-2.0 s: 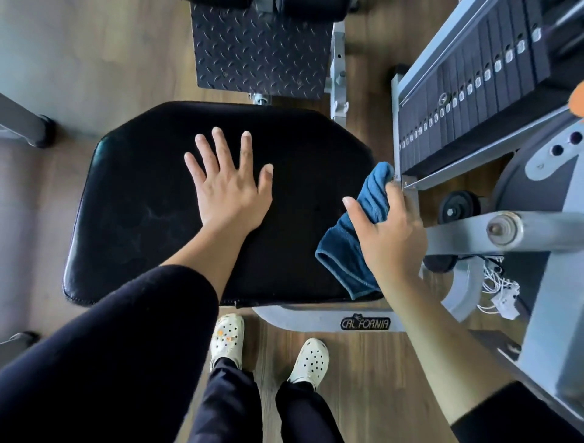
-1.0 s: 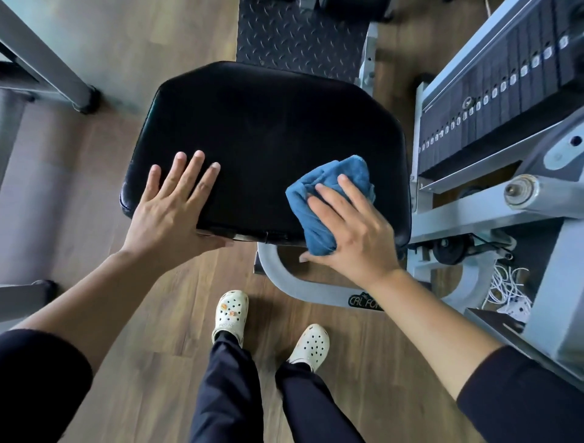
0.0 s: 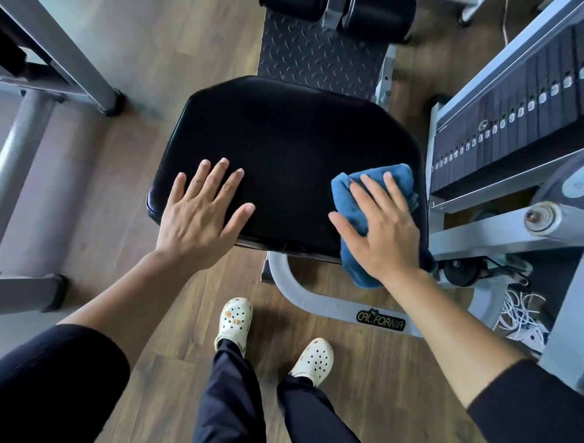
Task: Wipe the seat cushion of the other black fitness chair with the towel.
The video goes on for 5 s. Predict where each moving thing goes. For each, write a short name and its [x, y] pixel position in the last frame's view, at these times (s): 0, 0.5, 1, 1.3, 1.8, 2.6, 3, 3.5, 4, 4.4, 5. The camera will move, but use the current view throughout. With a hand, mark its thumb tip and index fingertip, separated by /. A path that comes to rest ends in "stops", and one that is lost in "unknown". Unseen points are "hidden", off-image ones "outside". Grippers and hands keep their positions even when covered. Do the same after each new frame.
blue towel: [376, 219] [363, 201] [332, 185] [311, 163] [310, 154] [329, 169] [300, 157] [332, 129] [327, 159] [299, 139] [319, 133]
left hand: [251, 203]/[238, 165] [243, 157]/[227, 120] [244, 136]/[232, 100] [239, 133]/[230, 98] stops
right hand: [336, 210]/[354, 185] [340, 171]/[360, 157] [305, 156]/[323, 139] [281, 143]/[295, 122] [280, 135]/[292, 115] [308, 146]/[320, 131] [274, 149]/[279, 127] [308, 105]/[317, 92] [307, 135]/[317, 121] [272, 125]/[278, 103] [294, 109]/[304, 93]

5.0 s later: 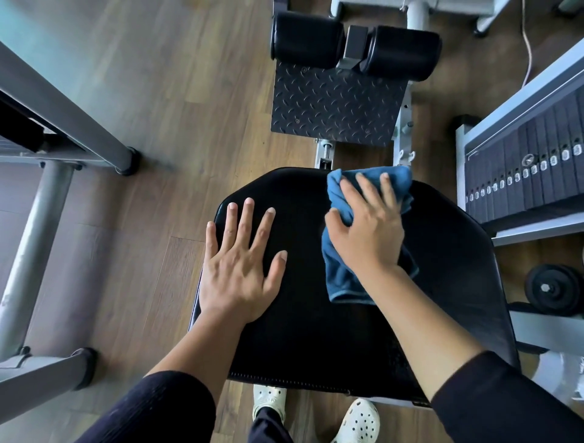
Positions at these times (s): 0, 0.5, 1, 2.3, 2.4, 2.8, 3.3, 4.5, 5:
blue towel: [367, 232] [334, 209] [364, 208] [377, 230] [389, 249] [405, 225] [373, 274] [408, 267] [363, 259]
left hand: [281, 249]/[267, 206] [283, 197]/[275, 169] [283, 183]/[277, 159] [282, 184]/[277, 160] [282, 184]/[277, 159] [283, 185]/[278, 160] [283, 183]/[276, 156] [450, 263]/[449, 234] [386, 253]/[396, 224]
right hand: [337, 209]/[344, 183] [303, 186]/[311, 167] [352, 167]/[365, 176] [350, 210]/[360, 189] [365, 228]/[375, 207] [383, 192]/[395, 178] [350, 253]/[355, 226] [507, 344]/[505, 298] [500, 334]/[505, 294]

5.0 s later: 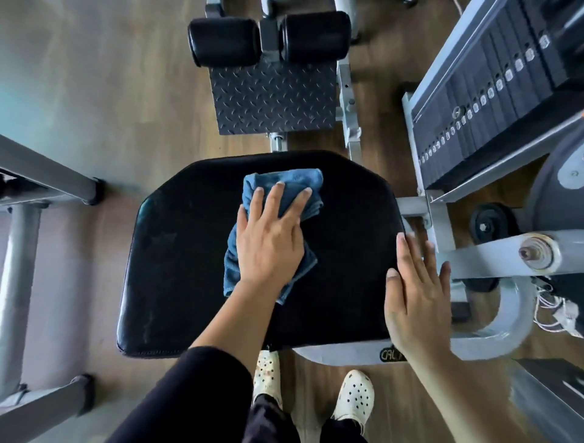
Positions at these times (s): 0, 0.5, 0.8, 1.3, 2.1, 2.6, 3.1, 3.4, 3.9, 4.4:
blue towel: [274, 230] [166, 268] [240, 220] [181, 235] [191, 263] [308, 246] [285, 231] [321, 273] [253, 219] [204, 275]
left hand: [292, 220]/[298, 192] [190, 251]/[185, 221] [263, 208]/[270, 181] [199, 220]/[192, 191] [207, 251]/[204, 221] [330, 244]/[339, 212] [307, 217]/[305, 189] [344, 280]/[367, 249] [268, 207]/[278, 181] [223, 261]/[223, 230]
right hand: [395, 269]/[402, 234] [350, 239]/[362, 207] [306, 212]/[316, 182] [308, 221]/[316, 191] [333, 251]/[338, 219] [376, 269]/[381, 232] [388, 271]/[395, 236] [394, 276]/[400, 244] [354, 254]/[365, 219] [302, 251]/[315, 215]

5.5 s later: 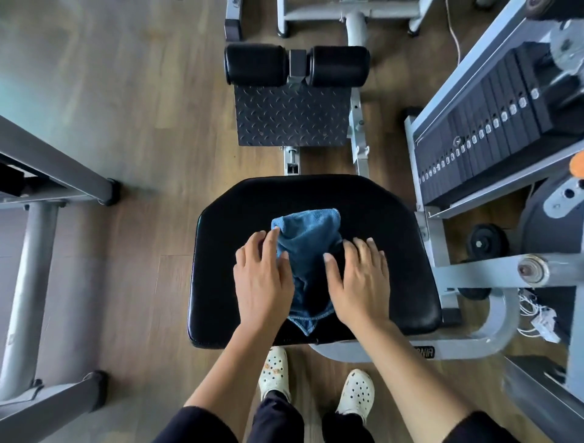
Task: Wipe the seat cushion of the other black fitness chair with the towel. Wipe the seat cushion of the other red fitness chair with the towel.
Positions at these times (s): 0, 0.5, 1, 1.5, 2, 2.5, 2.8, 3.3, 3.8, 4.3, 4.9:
blue towel: [308, 260] [304, 255] [304, 253] [289, 253] outside hidden hidden hidden hidden hidden hidden
left hand: [281, 254]/[272, 232] [286, 237]/[273, 249] [288, 238]/[279, 247] [271, 246]/[261, 254] outside unknown
right hand: [329, 254]/[346, 248] [306, 241]/[326, 252] [307, 244]/[326, 244] [298, 249]/[312, 240] outside/[238, 404] unknown

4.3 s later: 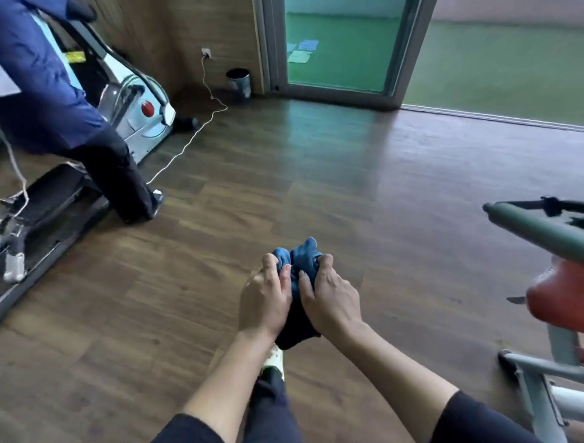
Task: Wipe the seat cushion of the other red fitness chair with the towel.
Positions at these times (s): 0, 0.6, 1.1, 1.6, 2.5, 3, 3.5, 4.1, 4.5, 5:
blue towel: [297, 285] [329, 143] [411, 102] [504, 96] outside outside outside outside outside outside
left hand: [287, 264]/[277, 267] [329, 128]/[322, 130] [415, 91]/[408, 93] [512, 87]/[505, 89] outside outside outside outside outside outside
right hand: [304, 269]/[316, 266] [337, 134]/[349, 137] [419, 98]/[429, 103] [513, 93]/[525, 103] outside outside outside outside/[577, 309] [581, 294]/[575, 314] outside

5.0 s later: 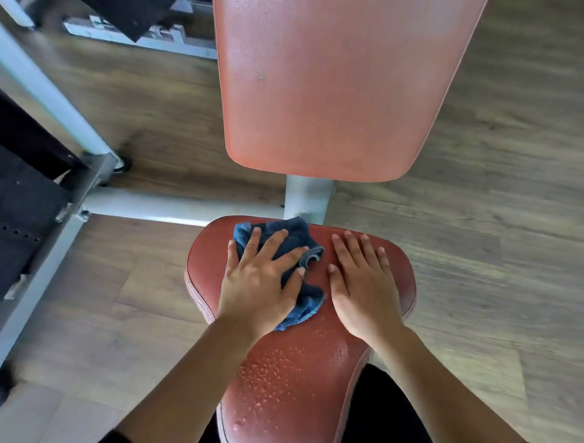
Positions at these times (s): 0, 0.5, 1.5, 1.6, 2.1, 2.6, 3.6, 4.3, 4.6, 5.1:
blue towel: [279, 270] [265, 288] [239, 247] [251, 249] [247, 271] [240, 267] [265, 258] [260, 267] [263, 292] [260, 304]
left hand: [301, 269]/[303, 249] [290, 284]/[296, 257] [258, 226]/[262, 213] [275, 238]/[280, 223] [269, 253]/[275, 237] [261, 238]/[268, 224] [295, 238]/[300, 224] [285, 241]/[291, 227] [297, 276]/[300, 248] [298, 310]/[304, 263]

